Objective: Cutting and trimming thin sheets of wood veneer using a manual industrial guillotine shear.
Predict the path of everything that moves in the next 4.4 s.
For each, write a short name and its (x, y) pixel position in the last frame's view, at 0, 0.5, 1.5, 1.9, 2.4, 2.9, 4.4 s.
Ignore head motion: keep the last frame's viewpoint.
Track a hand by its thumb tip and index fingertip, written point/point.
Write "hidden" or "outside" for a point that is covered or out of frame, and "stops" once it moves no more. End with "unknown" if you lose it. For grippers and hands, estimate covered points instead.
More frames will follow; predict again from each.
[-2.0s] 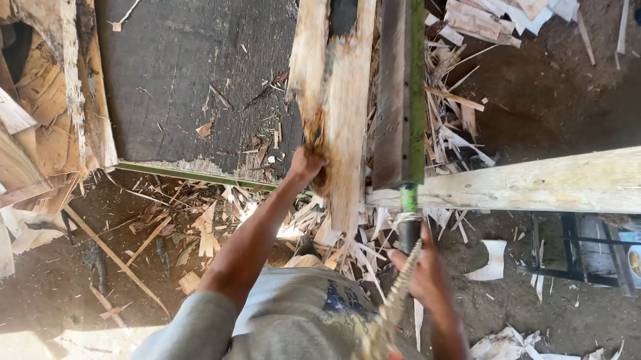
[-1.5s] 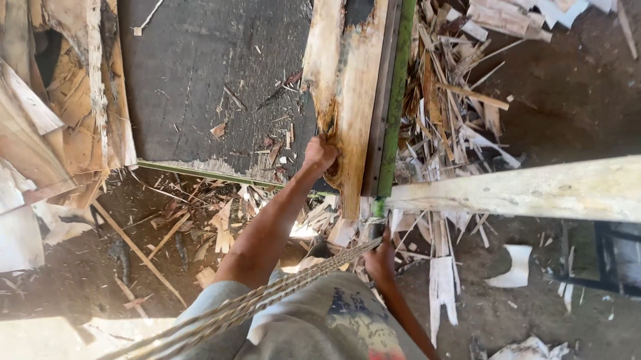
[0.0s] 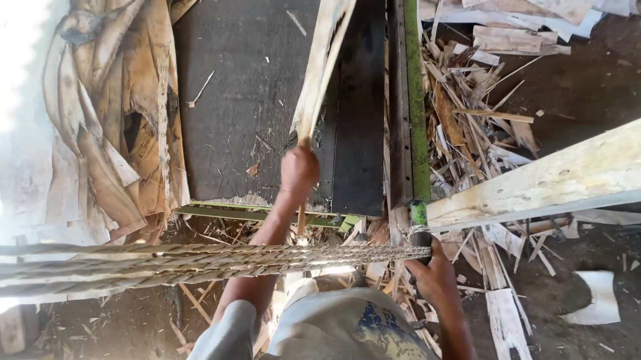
green guillotine shear blade arm with handle: (413, 120) (421, 146) (426, 151) (426, 151) (426, 151) (409, 161) (422, 145)
long veneer strip with a hole: (322, 55) (330, 111) (347, 139) (338, 137) (227, 121) (213, 146) (198, 152)
left hand: (307, 149)/(306, 152) (318, 174)/(320, 167) (316, 116)/(325, 118) (305, 89)/(305, 84) (216, 142)/(204, 132) (220, 179)/(211, 174) (228, 188)/(216, 188)
right hand: (406, 259)/(425, 237) (408, 261)/(423, 239) (406, 249)/(407, 242) (426, 242)/(428, 234) (439, 232)/(445, 221) (393, 289)/(415, 263) (434, 281)/(420, 259)

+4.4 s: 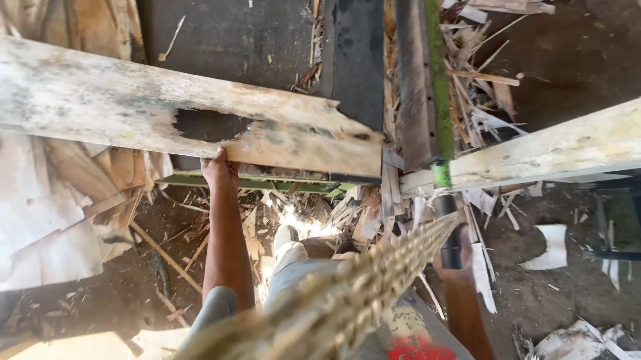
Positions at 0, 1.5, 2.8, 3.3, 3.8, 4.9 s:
green guillotine shear blade arm with handle: (430, 92) hidden hidden (147, 118) hidden hidden
long veneer strip with a hole: (180, 105) (32, 203) (27, 134) (77, 146) (26, 153) outside
left hand: (218, 146)/(203, 146) outside outside outside outside outside
right hand: (442, 224)/(425, 207) (206, 224)/(201, 202) (35, 212)/(61, 203) (91, 266)/(89, 239) (108, 254)/(103, 234) outside

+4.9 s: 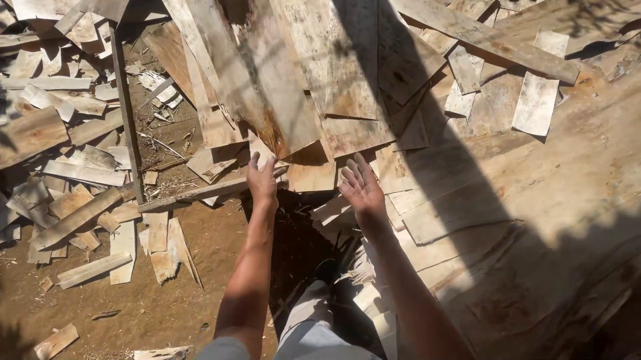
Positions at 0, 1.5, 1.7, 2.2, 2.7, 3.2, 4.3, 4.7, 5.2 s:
wide forked veneer sheet: (541, 210) (541, 210) (541, 210) (627, 247) outside outside outside stops
left hand: (266, 156)/(255, 152) (440, 224)/(427, 190) (444, 229)/(430, 193) (446, 196)/(435, 190) (444, 200)/(438, 202) (448, 216)/(443, 221) (471, 231)/(470, 197) (494, 247)/(501, 216) (500, 263)/(525, 239)
right hand: (343, 189)/(354, 159) (498, 332)/(533, 343) (504, 342)/(534, 349) (519, 342)/(530, 341) outside/(566, 353) outside outside/(559, 359) (477, 283)/(494, 273) (479, 284)/(490, 280)

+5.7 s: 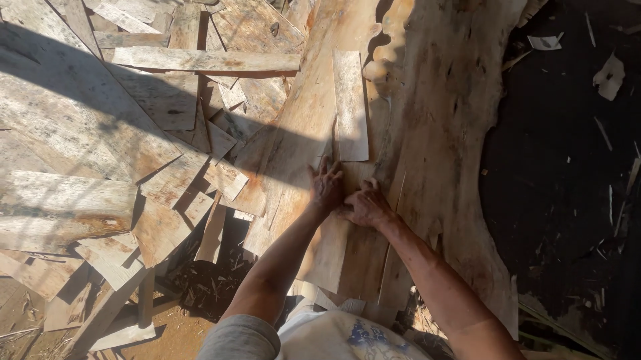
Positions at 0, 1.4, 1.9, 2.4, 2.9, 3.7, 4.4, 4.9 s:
small pale rectangular veneer piece: (351, 106) (351, 106) (351, 106) (414, 133) (421, 131) outside stops
long tapered veneer sheet: (306, 130) (313, 140) (327, 148) (335, 150) (331, 151) (333, 113) stops
left hand: (345, 186)/(341, 175) (280, 213)/(272, 207) (299, 245)/(298, 224) (303, 245)/(301, 224) (324, 237)/(319, 224) (253, 180)/(242, 171) (240, 169)/(239, 172) (257, 137)/(237, 133)
right hand: (338, 216)/(348, 206) (334, 230)/(351, 210) (336, 220)/(345, 207) (374, 190)/(395, 175) (422, 175)/(428, 171) (194, 126)/(200, 118) (258, 144)/(266, 142) (289, 142)/(304, 121)

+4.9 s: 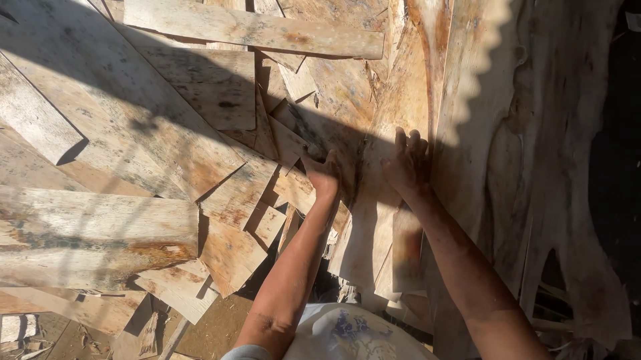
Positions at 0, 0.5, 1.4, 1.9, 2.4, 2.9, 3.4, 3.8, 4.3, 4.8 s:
broad curved veneer sheet with dark knot: (340, 110) (346, 112) (360, 132) (353, 160) (334, 238) outside outside outside (432, 285) (453, 172)
left hand: (337, 152)/(309, 144) (344, 152)/(321, 154) (350, 142)/(345, 150) (335, 157)/(319, 168) (285, 179)/(292, 181) (220, 282)/(216, 275) outside/(235, 327) outside/(204, 353) (311, 192)/(294, 182) (354, 247)/(324, 206)
right hand: (379, 162)/(398, 136) (353, 160)/(364, 141) (432, 170)/(433, 141) (432, 167)/(432, 130) (449, 332)/(458, 311) (336, 338)/(332, 307) outside outside (415, 253)/(414, 244) (449, 198)/(479, 183)

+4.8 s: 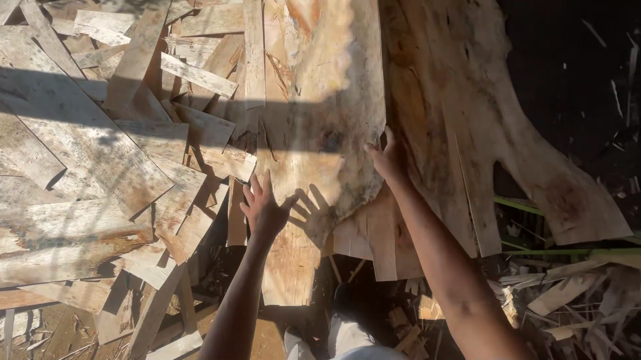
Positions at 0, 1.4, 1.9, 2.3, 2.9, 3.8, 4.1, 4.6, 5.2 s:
wide forked veneer sheet: (471, 105) (471, 105) (471, 105) (470, 113) (476, 108) (621, 174) (610, 183) (584, 188) (576, 156)
broad curved veneer sheet with dark knot: (330, 115) (337, 98) (375, 146) (375, 146) (375, 146) (375, 146) (375, 146) (375, 146) hidden
left hand: (296, 202)/(264, 175) (281, 218)/(263, 204) (455, 249)/(452, 221) (474, 248)/(460, 232) (462, 231)/(445, 225) (540, 292)/(519, 275) (489, 278)/(461, 278) (553, 228)/(530, 224) (581, 214)/(563, 206)
right hand: (367, 149)/(390, 132) (451, 246)/(469, 231) (522, 272)/(542, 268) (580, 263)/(574, 259) (628, 225)/(624, 230) outside outside outside outside

